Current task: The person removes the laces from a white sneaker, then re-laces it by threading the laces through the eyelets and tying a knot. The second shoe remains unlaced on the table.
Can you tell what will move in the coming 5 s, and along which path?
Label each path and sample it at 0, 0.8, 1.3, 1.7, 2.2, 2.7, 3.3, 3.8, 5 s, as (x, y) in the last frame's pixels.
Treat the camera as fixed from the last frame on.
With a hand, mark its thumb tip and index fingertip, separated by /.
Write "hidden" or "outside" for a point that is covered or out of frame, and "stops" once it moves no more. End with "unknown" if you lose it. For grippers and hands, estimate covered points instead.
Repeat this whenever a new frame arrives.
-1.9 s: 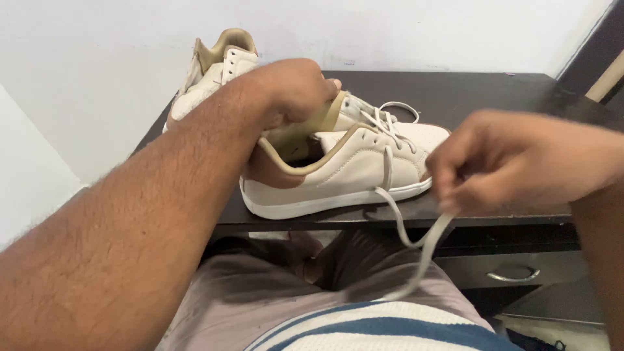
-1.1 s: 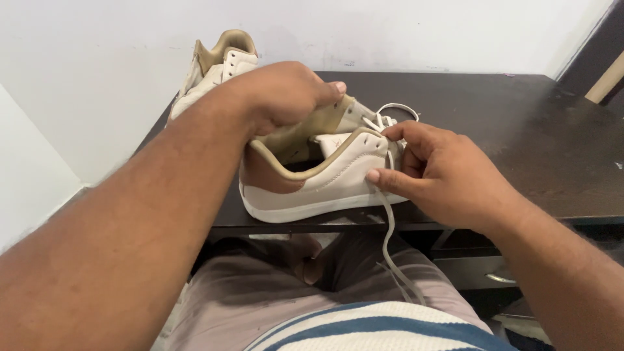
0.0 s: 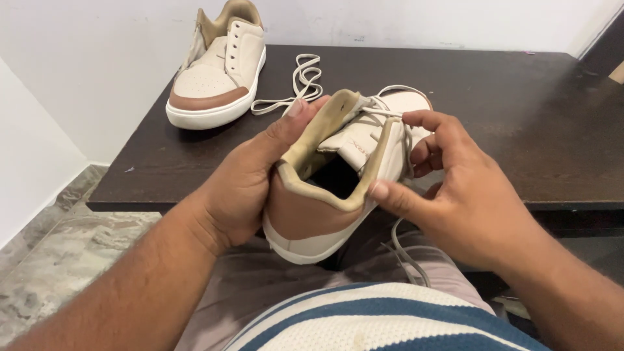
white sneaker with tan trim: (341, 171) (405, 175) (408, 172) (407, 163) (413, 155) (395, 135) (395, 131) (391, 123) (390, 134)
cream shoelace threaded in sneaker: (406, 151) (379, 102) (394, 100) (428, 100) (386, 89) (360, 89) (369, 108) (429, 134) (398, 135)
left hand: (296, 99)/(349, 111) (368, 167)/(349, 115) (361, 164)/(381, 91) (362, 160)/(368, 93) (369, 161)/(377, 86) (380, 148)/(340, 90) (375, 136)/(357, 128) (533, 343)/(492, 301) (371, 104)/(373, 76)
right hand: (368, 186)/(414, 120) (447, 150)/(435, 136) (448, 137)/(430, 148) (521, 84)/(510, 110) (560, 67)/(553, 71) (419, 131)/(446, 121) (430, 154)/(466, 136) (446, 142)/(477, 115) (441, 154)/(454, 112)

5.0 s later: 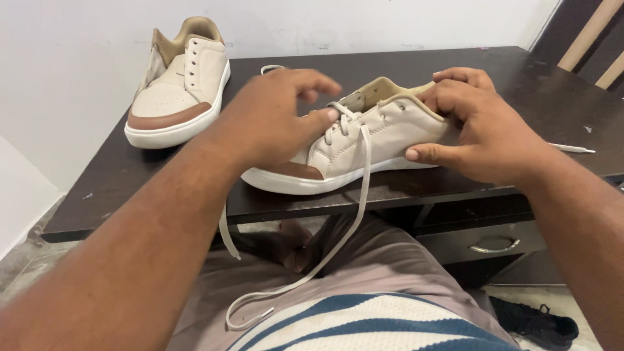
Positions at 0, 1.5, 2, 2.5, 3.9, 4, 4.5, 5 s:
white sneaker with tan trim: (359, 144) (367, 145) (361, 145) (364, 146) (367, 140) (369, 141) (416, 101) (389, 166)
cream shoelace threaded in sneaker: (365, 146) (357, 126) (357, 121) (358, 126) (364, 133) (368, 138) (375, 116) (328, 108)
left hand: (335, 119)/(335, 90) (326, 97)/(332, 116) (320, 105)/(330, 95) (348, 116)/(321, 127) (355, 113)/(321, 100) (359, 126)/(334, 132) (374, 196)/(361, 192) (353, 155)/(290, 104)
right hand: (410, 161)/(418, 118) (366, 68)/(380, 82) (373, 99)/(351, 73) (385, 92)/(371, 86) (397, 155)/(424, 112) (403, 158)/(425, 125) (436, 79)/(450, 77) (414, 128)/(399, 97)

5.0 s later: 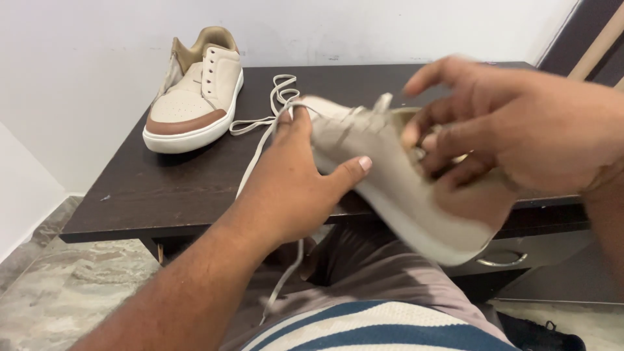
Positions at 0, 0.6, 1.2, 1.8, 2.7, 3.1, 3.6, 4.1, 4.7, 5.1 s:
white sneaker with tan trim: (400, 175) (401, 179) (400, 183) (387, 193) (322, 180) (319, 176) (319, 174) (318, 172) stops
cream shoelace threaded in sneaker: (341, 117) (307, 97) (335, 142) (377, 125) (376, 163) (375, 160) stops
left hand: (365, 163)/(303, 112) (279, 66)/(248, 42) (317, 117)/(310, 118) (365, 160)/(325, 102) (312, 129)/(301, 67) (282, 82)/(284, 101) (229, 175)/(216, 167) (236, 145)/(227, 149) (235, 124)/(239, 124) (250, 35)/(261, 95)
right hand: (426, 139)/(411, 108) (421, 108)/(415, 111) (418, 110)/(387, 126) (426, 141)/(412, 178) (421, 175)/(425, 167) (375, 188)/(377, 119) (376, 204)/(382, 124) (372, 204)/(380, 125) stops

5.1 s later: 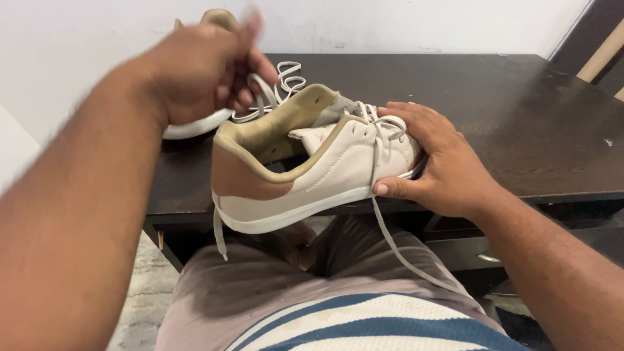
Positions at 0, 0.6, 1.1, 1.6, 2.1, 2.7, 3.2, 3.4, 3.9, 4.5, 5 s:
white sneaker with tan trim: (317, 164) (317, 163) (313, 162) (304, 152) stops
cream shoelace threaded in sneaker: (378, 146) (376, 148) (373, 146) (349, 142) (349, 137) (349, 144) (349, 135) (350, 146) (350, 153) (355, 155) (377, 160)
loose cream shoelace: (273, 93) (208, 229) stops
left hand: (256, 20)/(266, 82) (324, 26)/(311, 38) (336, 110)/(315, 102) (322, 83)/(314, 83) (314, 83)/(314, 84) (316, 82)/(298, 85) (317, 80)/(303, 79) (317, 81)/(303, 78) (318, 82)/(304, 84) stops
right hand: (374, 195)/(384, 116) (372, 194)/(381, 114) (366, 194)/(384, 114) (347, 189)/(371, 110) (362, 104)/(378, 110) (327, 97)/(342, 111) (370, 124)/(379, 143) (364, 207)/(387, 208) (347, 107)/(365, 129) (335, 102)/(342, 119) (396, 91)/(401, 106)

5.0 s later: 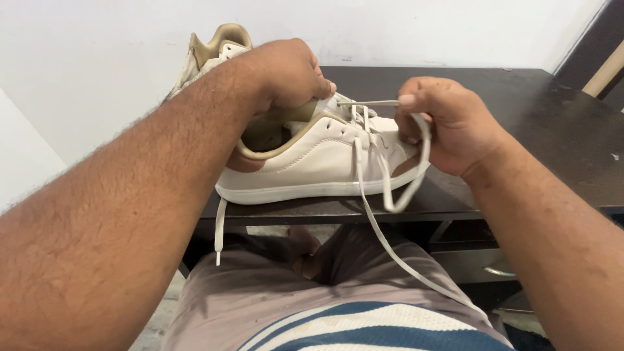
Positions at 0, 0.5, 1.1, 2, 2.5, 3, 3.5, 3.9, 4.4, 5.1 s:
cream shoelace threaded in sneaker: (385, 166) (383, 160) (382, 163) (374, 179) (368, 183) (377, 183) (386, 203) (389, 223) (401, 176) (401, 176)
left hand: (331, 90)/(317, 92) (331, 88)/(317, 93) (330, 90)/(315, 96) (328, 90)/(315, 91) (330, 92)/(317, 94) (330, 92)/(317, 94) (328, 90)/(317, 90) (328, 91)/(315, 96) (327, 90)/(314, 94) (289, 109)/(278, 101)
right hand: (404, 99)/(409, 114) (393, 63)/(398, 88) (344, 109)/(365, 118) (381, 227)/(406, 232) (343, 108)/(367, 119) (372, 111)/(369, 127) (427, 271)/(447, 261) (524, 176)/(536, 175) (476, 160)/(491, 168) (379, 168)/(366, 175)

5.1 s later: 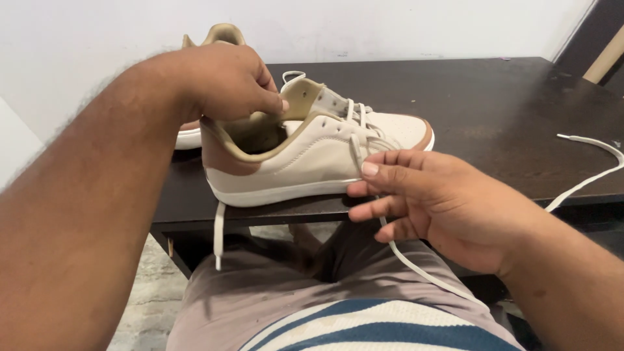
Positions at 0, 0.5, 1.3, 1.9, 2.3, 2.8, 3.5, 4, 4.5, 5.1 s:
white sneaker with tan trim: (312, 154) (378, 181) (379, 182) (378, 182) (378, 182) (380, 180) (375, 158) (348, 143) (353, 144) (344, 147)
cream shoelace threaded in sneaker: (369, 141) (354, 119) (356, 118) (356, 118) (355, 115) (354, 116) (334, 113) (473, 183) (329, 122) (309, 125)
loose cream shoelace: (219, 232) (288, 95) (272, 117) (273, 123) (283, 85) stops
left hand: (280, 107)/(269, 99) (343, 134)/(328, 167) (245, 155)/(248, 151) (248, 143)/(249, 150) (294, 96)/(285, 36) (337, 161)/(341, 119) (360, 167)/(320, 128) (342, 145)/(310, 117) (348, 147)/(314, 119) (332, 93)/(315, 112)
right hand: (372, 166)/(361, 173) (393, 144)/(389, 134) (400, 157)/(399, 154) (400, 154)/(398, 155) (398, 152)/(394, 153) (412, 137)/(395, 151) (439, 137)/(436, 126) (503, 105)/(476, 115) (433, 170)/(452, 100) (414, 180)/(429, 117)

